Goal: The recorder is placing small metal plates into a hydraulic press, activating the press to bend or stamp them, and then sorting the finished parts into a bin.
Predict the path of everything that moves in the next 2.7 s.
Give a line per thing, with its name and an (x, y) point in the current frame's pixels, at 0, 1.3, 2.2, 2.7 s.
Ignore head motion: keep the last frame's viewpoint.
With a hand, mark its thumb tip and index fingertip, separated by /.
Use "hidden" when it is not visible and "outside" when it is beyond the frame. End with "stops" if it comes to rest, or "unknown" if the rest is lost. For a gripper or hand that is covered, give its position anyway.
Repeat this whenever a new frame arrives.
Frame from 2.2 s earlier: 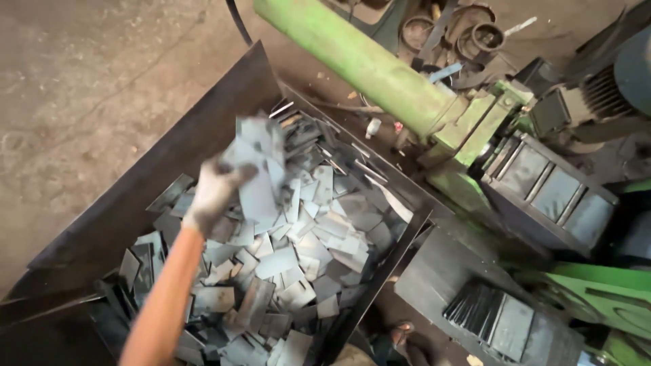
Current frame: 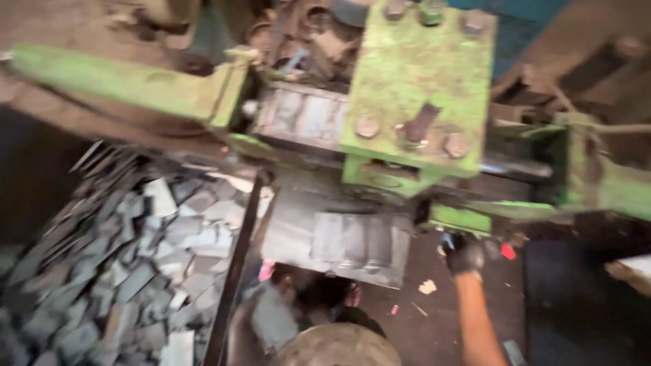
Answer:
bunch of small grey metal plates: (274, 317) (318, 272) (304, 268) (298, 251)
left hand: (259, 343)/(283, 328) (270, 267)/(291, 244) (269, 244)/(303, 235) (277, 236)/(299, 241)
right hand: (459, 231)/(460, 227) (337, 278)/(346, 256) (312, 266)/(325, 247) (307, 289)/(301, 272)

